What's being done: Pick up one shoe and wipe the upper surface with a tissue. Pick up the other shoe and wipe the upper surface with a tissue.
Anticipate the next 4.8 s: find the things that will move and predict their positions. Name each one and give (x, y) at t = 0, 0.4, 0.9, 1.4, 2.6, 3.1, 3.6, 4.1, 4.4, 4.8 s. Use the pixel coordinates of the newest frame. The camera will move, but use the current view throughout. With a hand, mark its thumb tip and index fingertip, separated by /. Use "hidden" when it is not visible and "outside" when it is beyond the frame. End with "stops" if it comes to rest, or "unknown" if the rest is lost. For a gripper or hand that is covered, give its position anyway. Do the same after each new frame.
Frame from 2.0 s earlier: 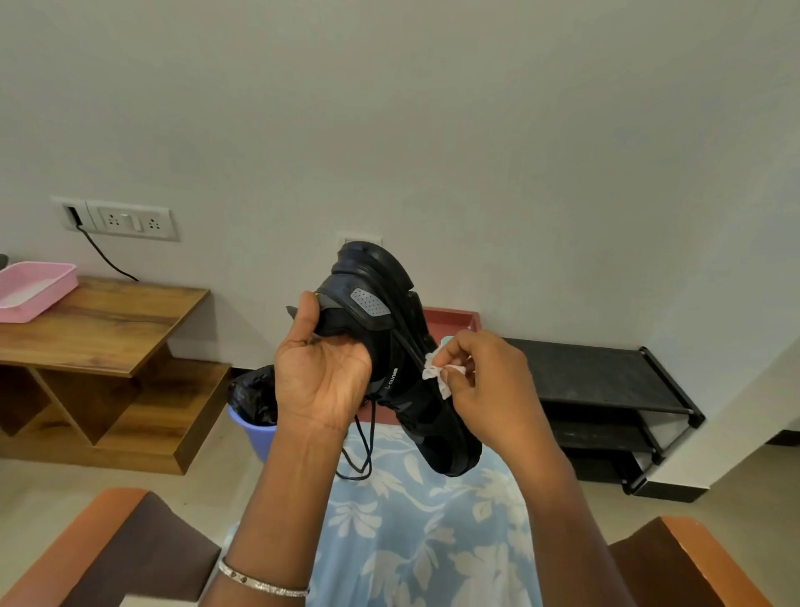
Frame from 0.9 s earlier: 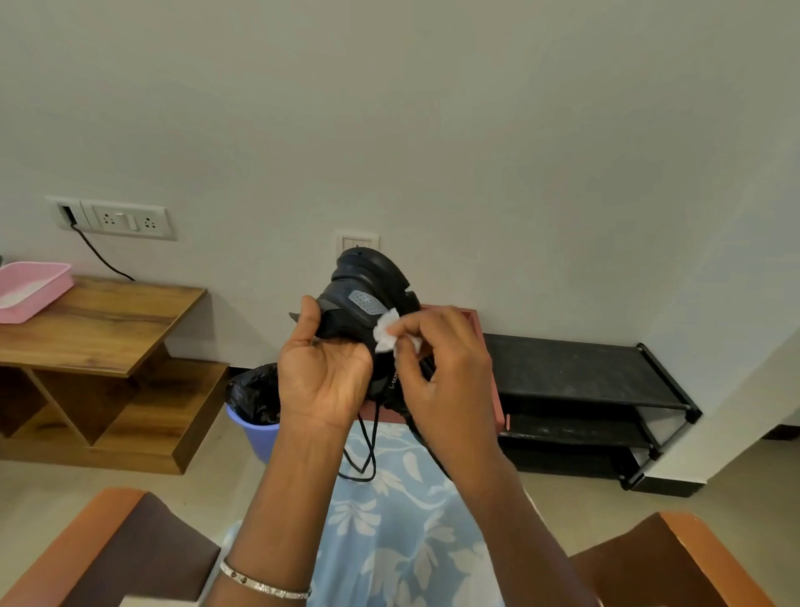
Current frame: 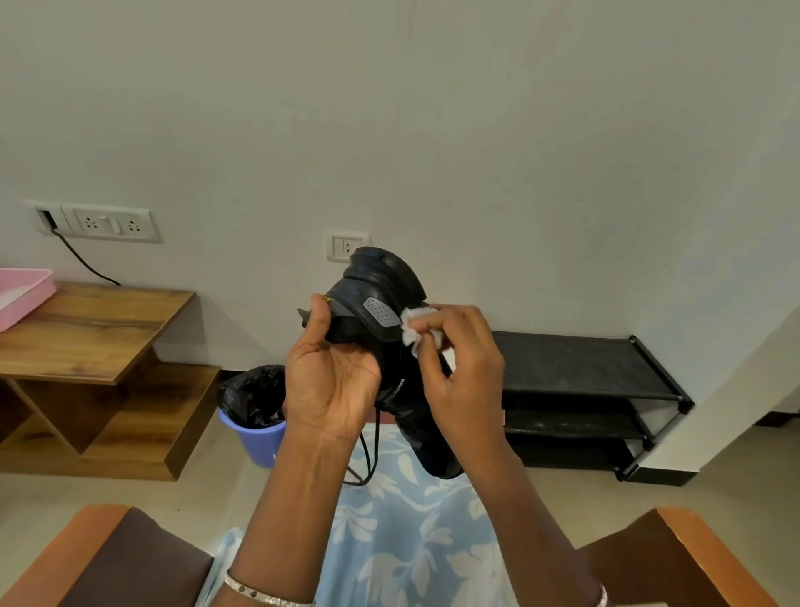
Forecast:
black lace-up sneaker: (398, 358) (406, 343) (413, 345) (403, 369) (406, 383) stops
black lace-up sneaker: hidden hidden (348, 362) (348, 362) (354, 351) (342, 329) (356, 258) (379, 164) (415, 128) (382, 217)
crumpled white tissue: (419, 327) (463, 379) (511, 353) (484, 349) (454, 351) (438, 341) (436, 318) (465, 199) (407, 180) (416, 301)
left hand: (329, 298)/(367, 286) (354, 272)/(384, 266) (450, 319)/(438, 324) (414, 384)/(415, 365) (356, 324)/(365, 336) (318, 318)/(340, 324) (312, 263)/(349, 264) (344, 181)/(381, 181) (389, 158)/(420, 166) (360, 217)/(391, 222)
right hand: (425, 334)/(418, 327) (468, 376)/(468, 371) (522, 354)/(514, 353) (491, 341)/(488, 355) (461, 357)/(461, 357) (445, 338)/(446, 336) (453, 324)/(448, 315) (474, 214)/(481, 199) (402, 206)/(403, 186) (424, 333)/(421, 307)

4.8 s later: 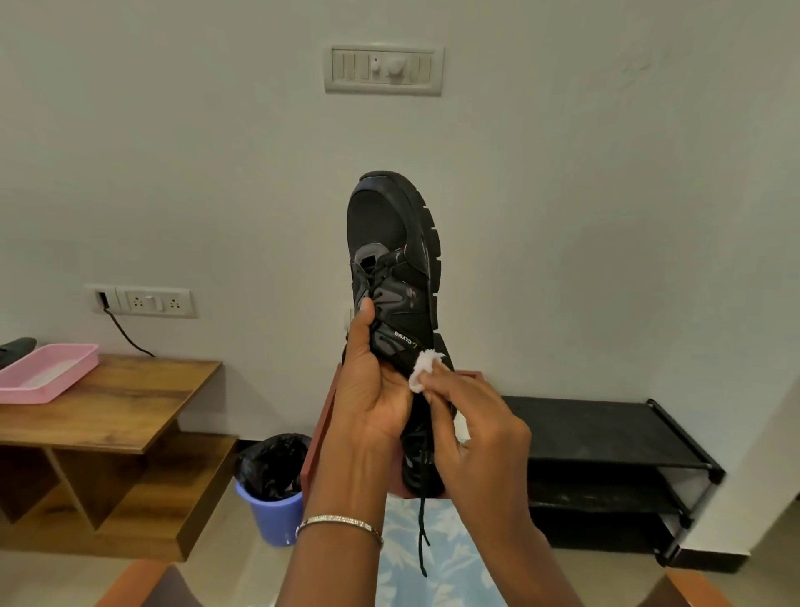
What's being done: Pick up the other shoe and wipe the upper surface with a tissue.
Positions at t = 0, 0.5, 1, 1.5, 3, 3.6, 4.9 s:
black lace-up sneaker: (395, 298) (425, 318) (447, 326) (450, 331) (440, 341) (429, 345) (412, 351)
crumpled white tissue: (425, 369) (459, 312) (455, 351) (446, 369) (417, 375) (420, 388) (438, 389)
left hand: (377, 301)/(403, 302) (403, 321)/(431, 317) (443, 365)/(461, 349) (428, 383)/(452, 346) (409, 352)/(444, 358) (417, 359)/(442, 356) (394, 352)/(424, 346)
right hand: (432, 397)/(428, 374) (460, 326)/(467, 299) (458, 360)/(459, 348) (450, 373)/(455, 358) (419, 378)/(426, 370) (424, 390)/(433, 389) (442, 385)/(442, 375)

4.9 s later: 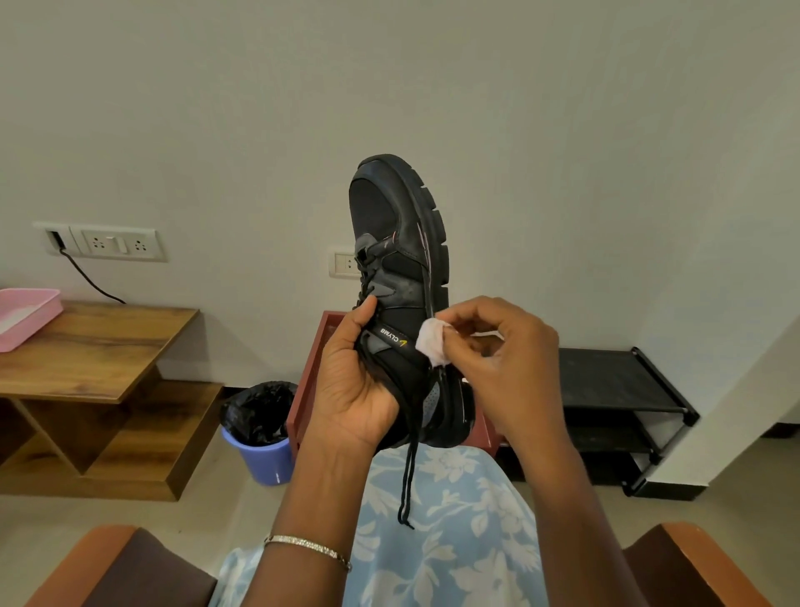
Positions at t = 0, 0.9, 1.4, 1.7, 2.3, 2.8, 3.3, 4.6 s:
black lace-up sneaker: (402, 298) (398, 303) (401, 306) (398, 309) (397, 310) (413, 305) (385, 306) (400, 320)
crumpled white tissue: (432, 340) (418, 375) (417, 379) (413, 376) (393, 402) (385, 383) (396, 398) (437, 345)
left hand: (383, 300)/(417, 293) (380, 304)/(405, 295) (384, 308)/(409, 300) (377, 307)/(409, 300) (380, 308)/(407, 302) (403, 317)/(422, 310) (379, 308)/(397, 302) (381, 308)/(414, 301)
right hand: (437, 337)/(437, 325) (430, 370)/(429, 356) (437, 362)/(432, 351) (417, 395)/(409, 362) (400, 405)/(386, 394) (397, 384)/(384, 367) (408, 401)/(399, 387) (440, 345)/(436, 332)

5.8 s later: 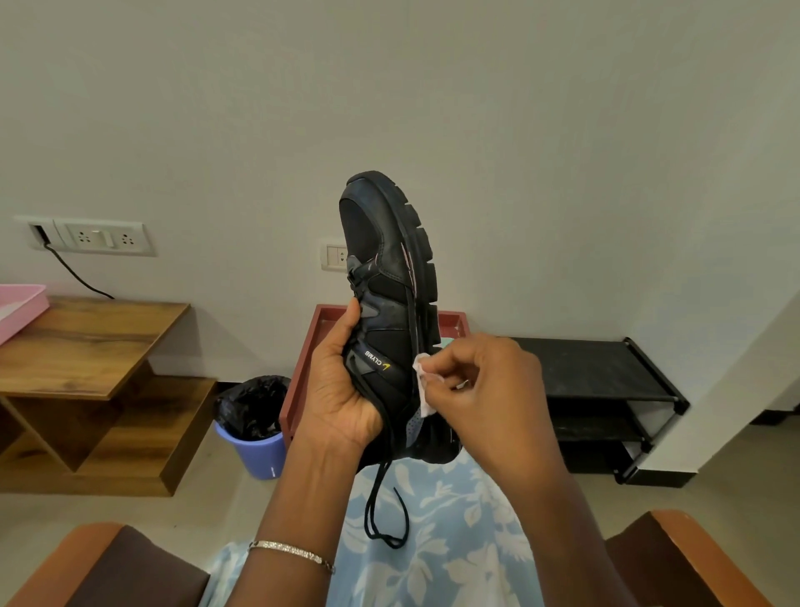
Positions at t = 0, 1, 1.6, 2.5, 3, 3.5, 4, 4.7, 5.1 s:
black lace-up sneaker: (392, 318) (395, 321) (396, 323) (411, 328) (415, 331) (407, 333) (404, 332) (399, 320) (399, 325)
crumpled white tissue: (424, 382) (424, 323) (423, 351) (444, 299) (448, 312) (443, 335) (438, 346) (416, 300) (460, 279)
left hand: (367, 299)/(406, 296) (375, 303)/(421, 302) (373, 303)/(409, 301) (391, 311)/(416, 313) (396, 315)/(423, 316) (387, 315)/(414, 317) (390, 310)/(418, 309) (390, 303)/(420, 312) (395, 310)/(418, 321)
right hand: (422, 367)/(417, 361) (421, 321)/(429, 318) (425, 349)/(420, 342) (452, 280)/(449, 271) (462, 293)/(459, 278) (446, 322)/(445, 315) (445, 334)/(444, 325) (430, 316)/(433, 296) (468, 289)/(467, 276)

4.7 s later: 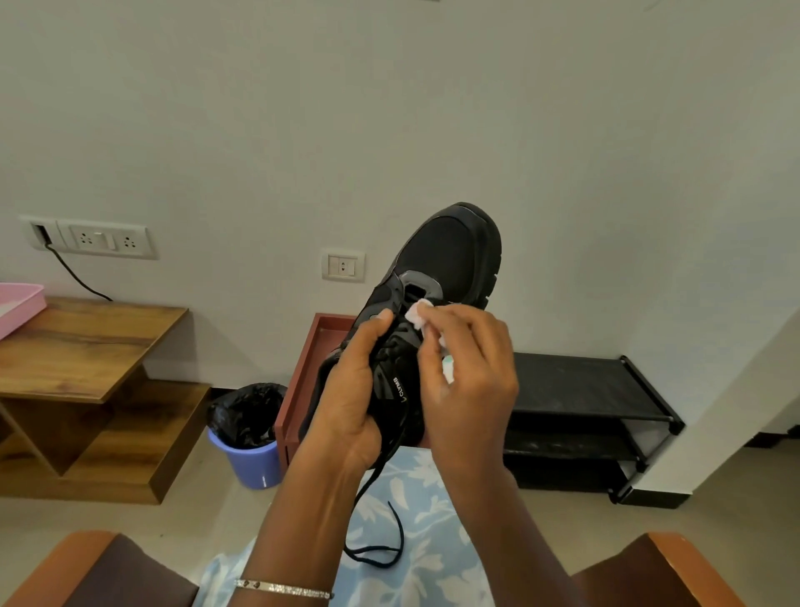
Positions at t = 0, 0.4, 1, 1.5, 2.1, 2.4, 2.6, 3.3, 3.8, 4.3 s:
black lace-up sneaker: (402, 333) (402, 338) (402, 345) (396, 346) (382, 336) (383, 337) (382, 336) (386, 346) (390, 345) (391, 349)
crumpled white tissue: (420, 314) (464, 294) (468, 313) (480, 310) (469, 326) (454, 317) (469, 344) (474, 318) (459, 318) (461, 327)
left hand: (394, 317)/(423, 326) (399, 323)/(421, 335) (402, 327)/(417, 342) (411, 328)/(415, 336) (419, 338)/(413, 335) (419, 339)/(414, 336) (412, 335)/(405, 329) (437, 354)/(436, 368) (433, 353)/(429, 362) (417, 348)/(412, 339)
right hand: (433, 331)/(437, 310) (471, 305)/(471, 292) (473, 317)/(474, 302) (479, 318)/(477, 302) (476, 330)/(471, 305) (470, 333)/(463, 311) (474, 350)/(469, 333) (482, 319)/(472, 298) (469, 332)/(458, 312) (467, 337)/(458, 320)

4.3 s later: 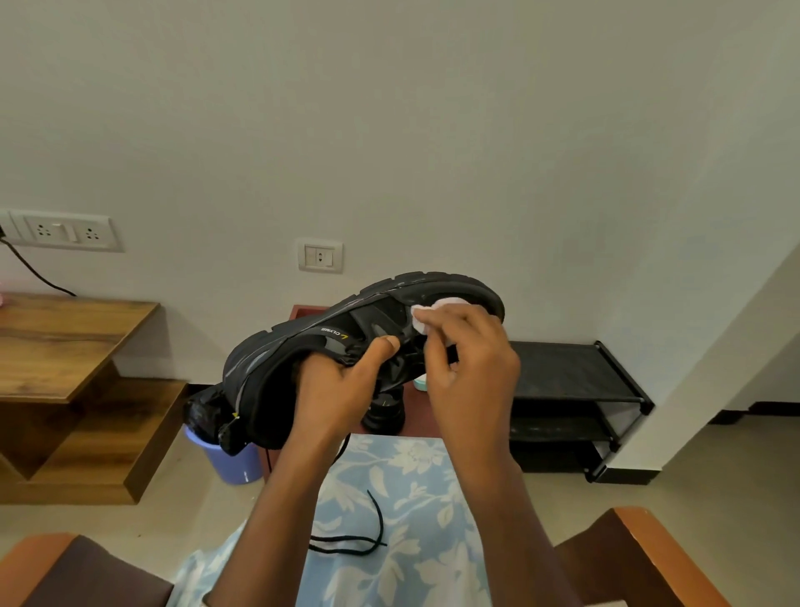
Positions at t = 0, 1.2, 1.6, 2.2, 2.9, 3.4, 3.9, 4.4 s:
black lace-up sneaker: (362, 338) (382, 353) (392, 350) (387, 346) (393, 350) (389, 347) stops
crumpled white tissue: (432, 314) (456, 301) (447, 307) (445, 295) (460, 272) (441, 312) (424, 340) (445, 290)
left hand: (389, 336)/(384, 327) (371, 336)/(388, 347) (368, 331)/(390, 343) (369, 328)/(392, 340) (375, 336)/(396, 344) (365, 331)/(390, 341) stops
right hand: (438, 324)/(429, 307) (450, 305)/(458, 300) (453, 302)/(459, 299) (449, 289)/(455, 294) (453, 280)/(462, 277) (438, 313)/(452, 302) (423, 348)/(424, 326) (442, 311)/(452, 294)

